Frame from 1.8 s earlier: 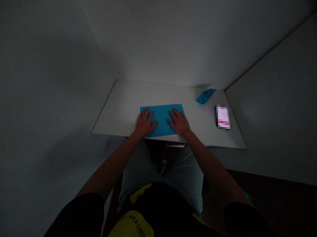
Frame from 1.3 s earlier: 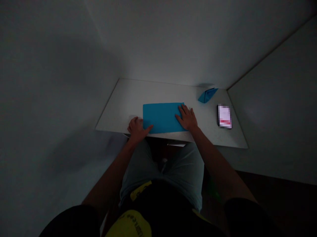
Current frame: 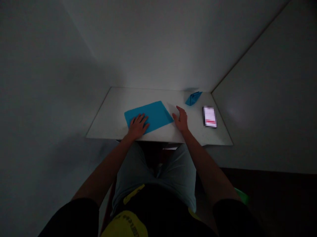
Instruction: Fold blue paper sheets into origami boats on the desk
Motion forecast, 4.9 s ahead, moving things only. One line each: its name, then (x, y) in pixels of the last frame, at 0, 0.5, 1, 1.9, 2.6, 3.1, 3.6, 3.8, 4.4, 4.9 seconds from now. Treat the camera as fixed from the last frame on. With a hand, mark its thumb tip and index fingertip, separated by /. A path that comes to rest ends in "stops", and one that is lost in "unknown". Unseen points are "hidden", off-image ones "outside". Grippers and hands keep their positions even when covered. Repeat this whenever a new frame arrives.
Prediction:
blue paper sheet: (149, 117) (119, 115) stops
blue origami paper boat: (193, 99) (193, 99) (192, 100) (166, 118) (163, 128) (164, 128) (165, 126) (163, 124) (160, 121) (161, 124)
left hand: (147, 124)/(147, 117) (125, 120)/(117, 116) (125, 121)/(118, 116) (157, 122)/(151, 113) (155, 125)/(159, 121) (159, 124)/(162, 119) (162, 126)/(161, 119) (163, 127)/(161, 118) (160, 123)/(160, 119) (163, 123)/(162, 119)
right hand: (173, 114)/(175, 106) (195, 97)/(196, 98) (195, 98)/(196, 100) (166, 121)/(167, 123) (164, 120)/(166, 122) (163, 124)/(166, 120) (165, 117)/(166, 120) (166, 119)/(166, 119) (166, 118)/(166, 120) (169, 114)/(171, 116)

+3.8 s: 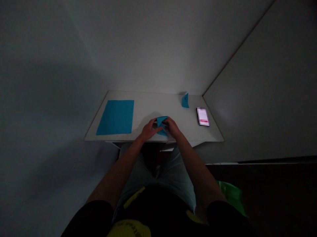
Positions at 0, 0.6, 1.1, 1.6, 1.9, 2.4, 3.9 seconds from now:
left hand: (161, 128)/(159, 120) (159, 124)/(158, 121) (161, 124)/(159, 120) (159, 124)/(156, 121) (168, 131)/(167, 125) (163, 120)/(166, 126) (157, 123)/(161, 123)
right hand: (164, 119)/(164, 121) (164, 118)/(164, 120) (167, 115)/(168, 117) (166, 123)/(166, 122) (172, 119)/(173, 121) (174, 122)/(177, 123) (176, 124)/(177, 128)

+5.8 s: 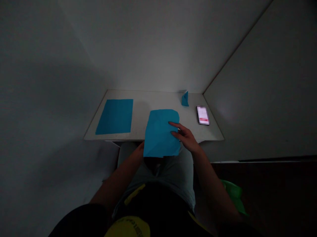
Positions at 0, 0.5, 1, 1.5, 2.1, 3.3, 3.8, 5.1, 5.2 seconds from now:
blue origami paper boat: (162, 133) (160, 126) (134, 120) (113, 115) (114, 115) (118, 114) stops
blue origami paper boat: (185, 99) (185, 99) (185, 99) (185, 99) (185, 99) (185, 99) (185, 99) (157, 121) (158, 121)
right hand: (173, 134)/(170, 123) (179, 127)/(176, 118) (170, 123)/(170, 120) (168, 126)/(168, 124) (167, 127)/(166, 125) (166, 129)/(166, 128) (166, 128)/(165, 126) (161, 125)/(161, 119) (162, 123)/(163, 120)

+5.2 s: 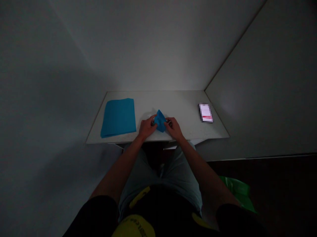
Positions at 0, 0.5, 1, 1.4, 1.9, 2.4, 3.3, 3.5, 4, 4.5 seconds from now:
left hand: (155, 124)/(157, 115) (159, 128)/(161, 117) (160, 124)/(159, 119) (155, 120)/(155, 117) (160, 114)/(156, 114) (156, 113)/(156, 113) (158, 119)/(154, 115) (153, 117)/(154, 116) (150, 116)/(150, 119) (152, 118)/(154, 115)
right hand: (164, 123)/(164, 119) (162, 116)/(164, 116) (165, 114)/(166, 116) (161, 124)/(161, 119) (161, 125)/(159, 122) (160, 124)/(160, 121) (162, 121)/(162, 115) (163, 120)/(162, 113) (163, 120)/(161, 117) (158, 117)/(161, 117)

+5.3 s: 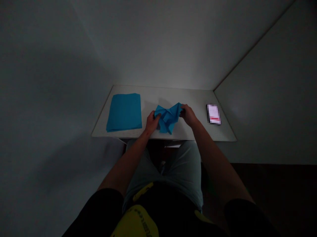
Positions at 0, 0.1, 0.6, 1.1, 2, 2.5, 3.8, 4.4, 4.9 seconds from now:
blue origami paper boat: (168, 118) (169, 119) (173, 121) (172, 121) (167, 120) (167, 117) (173, 121) (174, 121) (168, 115)
left hand: (160, 114)/(159, 115) (160, 114)/(159, 116) (162, 116)/(161, 117) (162, 118)/(162, 112) (161, 112)/(156, 116) (156, 112)/(153, 115) (162, 120)/(159, 120) (170, 127)/(171, 119) (167, 121)/(166, 113)
right hand: (180, 103)/(181, 110) (183, 102)/(184, 109) (184, 107)/(185, 110) (178, 105)/(179, 107) (173, 122)/(176, 120) (182, 121)/(184, 119) (187, 121)/(186, 116) (180, 124)/(182, 117) (168, 133)/(168, 123)

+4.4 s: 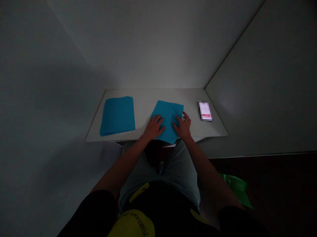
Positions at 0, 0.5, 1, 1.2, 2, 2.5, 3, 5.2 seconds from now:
blue origami paper boat: (167, 120) (161, 115) (161, 117) (161, 117) (160, 117) (148, 111) (120, 115) (117, 116)
left hand: (164, 127)/(164, 119) (160, 121)/(159, 113) (161, 122)/(158, 114) (162, 123)/(158, 113) (152, 108)/(145, 108) (137, 105)/(138, 107) (107, 114)/(103, 112) (129, 128)/(129, 121)
right hand: (173, 123)/(175, 116) (162, 133)/(162, 123) (159, 112)/(161, 107) (165, 108)/(168, 102) (170, 125)/(171, 118) (171, 125)/(172, 117) (171, 125)/(173, 118) (193, 173)/(202, 160)

